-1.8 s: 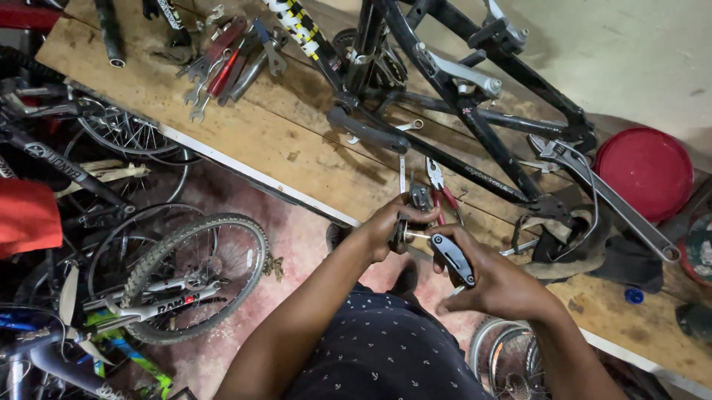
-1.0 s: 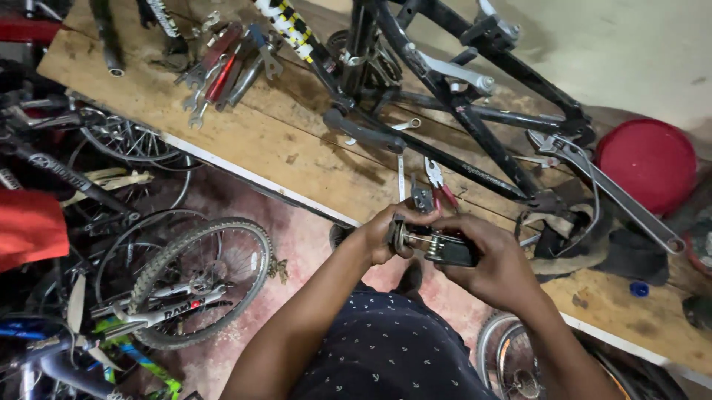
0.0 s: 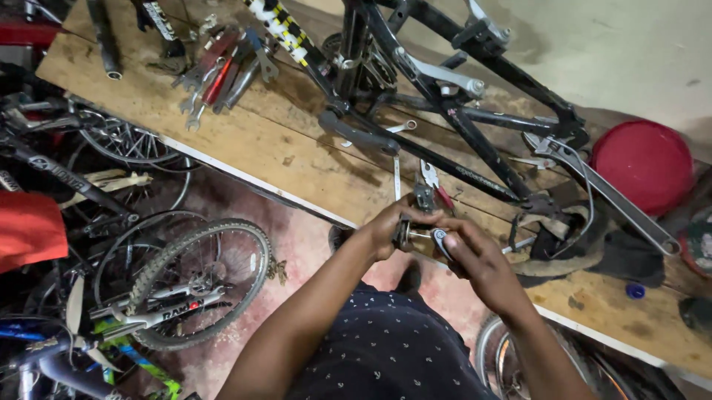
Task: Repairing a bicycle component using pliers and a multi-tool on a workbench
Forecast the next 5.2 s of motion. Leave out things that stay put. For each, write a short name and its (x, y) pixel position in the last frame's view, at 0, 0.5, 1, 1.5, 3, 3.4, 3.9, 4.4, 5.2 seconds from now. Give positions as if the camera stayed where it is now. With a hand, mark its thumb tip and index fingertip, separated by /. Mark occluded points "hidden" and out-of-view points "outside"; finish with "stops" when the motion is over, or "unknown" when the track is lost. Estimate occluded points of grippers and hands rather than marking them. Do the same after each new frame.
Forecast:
black rear derailleur: (411, 221) (417, 222) (415, 218) (431, 228) (436, 219) (430, 221) (432, 229) (424, 222) (413, 225)
folding multi-tool: (446, 248) (455, 244) (451, 242) (472, 248) (466, 234) (464, 244) (460, 249) (451, 243) (437, 240)
left hand: (446, 216)/(439, 202) (448, 220)/(439, 204) (438, 214)/(434, 216) (443, 231)/(448, 223) (436, 216)/(435, 199) (430, 227)/(434, 197) (429, 234)/(435, 210) (425, 225)/(429, 201) (412, 226)/(416, 204)
right hand: (451, 234)/(436, 219) (434, 253)/(448, 228) (446, 246)/(437, 225) (452, 262)/(459, 237) (458, 234)/(458, 230) (492, 233)/(462, 253) (435, 265)/(464, 239) (441, 252)/(462, 240) (419, 246)/(431, 240)

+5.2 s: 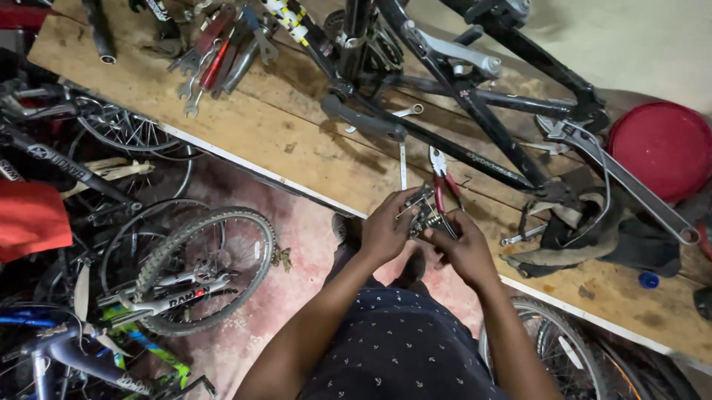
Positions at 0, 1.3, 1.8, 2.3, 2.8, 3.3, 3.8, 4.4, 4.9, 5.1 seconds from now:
right hand: (423, 231)/(436, 225) (433, 223)/(438, 219) (429, 235)/(451, 225) (439, 241)/(448, 220) (430, 237)/(447, 225) (427, 238)/(444, 229) (427, 246)/(451, 224) (434, 239)/(444, 219) (419, 241)/(437, 216) (424, 236)/(442, 217)

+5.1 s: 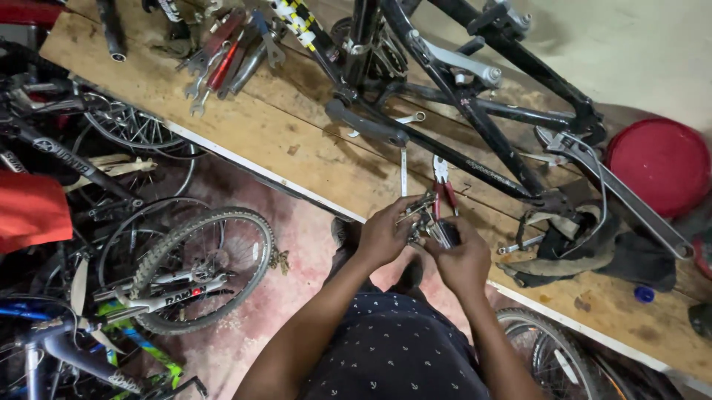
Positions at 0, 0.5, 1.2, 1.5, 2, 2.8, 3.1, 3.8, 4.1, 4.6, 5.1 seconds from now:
black rear derailleur: (417, 217) (415, 210) (417, 214) (416, 210) (417, 204) (405, 196) (401, 194) (416, 211) stops
folding multi-tool: (445, 233) (433, 251) (447, 225) (445, 219) (441, 220) (446, 232) (441, 231) (448, 232) (454, 236) (447, 225) (447, 223)
left hand: (417, 221)/(422, 198) (411, 211)/(417, 192) (414, 217)/(414, 202) (414, 210)/(412, 202) (425, 216)/(411, 202) (408, 218)/(411, 187) (420, 208)/(408, 194) (428, 225)/(420, 212) (434, 231)/(424, 218) (430, 232)/(419, 217) (429, 234)/(422, 216)
right hand: (423, 242)/(442, 224) (431, 262)/(438, 238) (422, 219)/(433, 207) (424, 214)/(432, 205) (423, 214)/(429, 208) (426, 227)/(433, 217) (422, 227)/(431, 217) (436, 238)/(443, 224) (429, 222)/(427, 225) (431, 212)/(429, 215) (426, 215)/(427, 215)

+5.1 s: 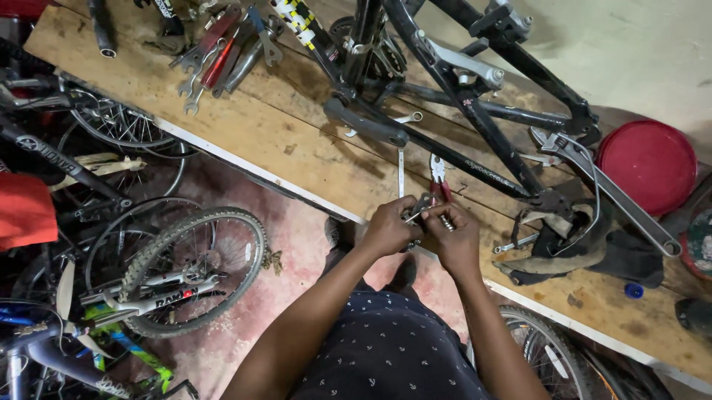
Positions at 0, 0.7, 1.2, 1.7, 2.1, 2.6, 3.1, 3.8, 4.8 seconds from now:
black rear derailleur: (417, 212) (423, 213) (422, 205) (416, 205) (407, 199) (406, 200) (407, 199) (417, 199) (419, 198)
folding multi-tool: (446, 222) (449, 221) (448, 213) (441, 212) (460, 215) (468, 211) (476, 208) (440, 218) (430, 233)
left hand: (427, 233)/(420, 216) (421, 235)/(420, 212) (427, 221)/(420, 202) (421, 219)/(414, 203) (423, 211)/(409, 197) (421, 213)/(407, 198) (421, 214)/(406, 198) (412, 213)/(407, 196) (405, 207)/(407, 194)
right hand: (425, 214)/(425, 215) (430, 221)/(435, 221) (430, 207)/(434, 205) (419, 210)/(424, 211) (437, 204)/(442, 202) (480, 181)/(487, 187) (463, 198)/(463, 195) (414, 207)/(419, 209) (423, 204)/(431, 186)

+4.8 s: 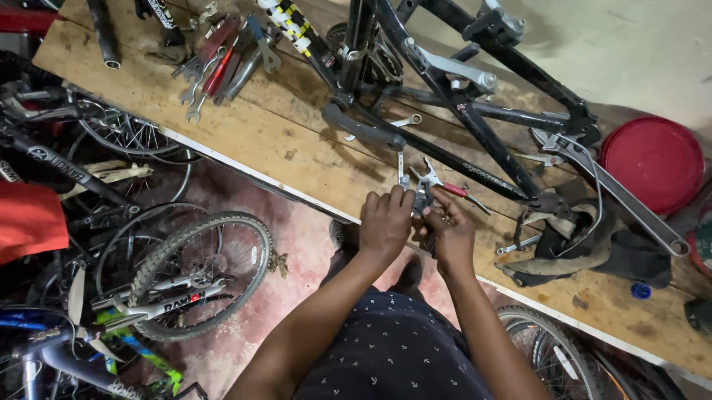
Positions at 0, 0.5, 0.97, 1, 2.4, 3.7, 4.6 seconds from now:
black rear derailleur: (421, 202) (410, 197) (399, 194) (397, 194) (402, 213) (433, 228) (439, 241)
folding multi-tool: (432, 237) (437, 241) (454, 240) (460, 239) (503, 250) (473, 246) (507, 266)
small derailleur pulley wheel: hidden (431, 212) (449, 210) (456, 208) (492, 195) stops
left hand: (407, 211)/(409, 198) (397, 201)/(400, 195) (397, 212)/(390, 193) (396, 212)/(388, 194) (420, 204)/(408, 205) (424, 198)/(439, 197) (439, 235)/(462, 211)
right hand: (425, 208)/(432, 190) (433, 215)/(438, 199) (452, 209)/(458, 199) (454, 209)/(462, 196) (489, 226)/(510, 217) (430, 250)/(462, 229) (492, 275)/(487, 242)

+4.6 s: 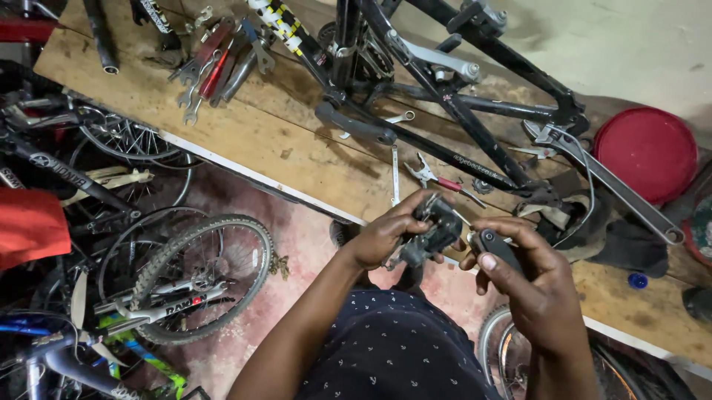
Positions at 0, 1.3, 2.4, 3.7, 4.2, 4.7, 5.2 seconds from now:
black rear derailleur: (431, 230) (430, 226) (439, 246) (418, 243) (420, 247) (459, 204) (441, 214)
folding multi-tool: (496, 251) (487, 259) (501, 255) (465, 260) (470, 265) (484, 232) (474, 240)
left hand: (430, 224)/(452, 200) (441, 228)/(455, 191) (425, 223)/(462, 206) (412, 210)/(439, 219) (433, 190)/(455, 221) (446, 211)/(449, 197) (434, 234)/(450, 205)
right hand: (481, 260)/(477, 229) (488, 260)/(479, 233) (485, 242)/(479, 228) (428, 264)/(436, 219) (433, 260)/(443, 223) (455, 224)/(477, 205) (433, 238)/(458, 207)

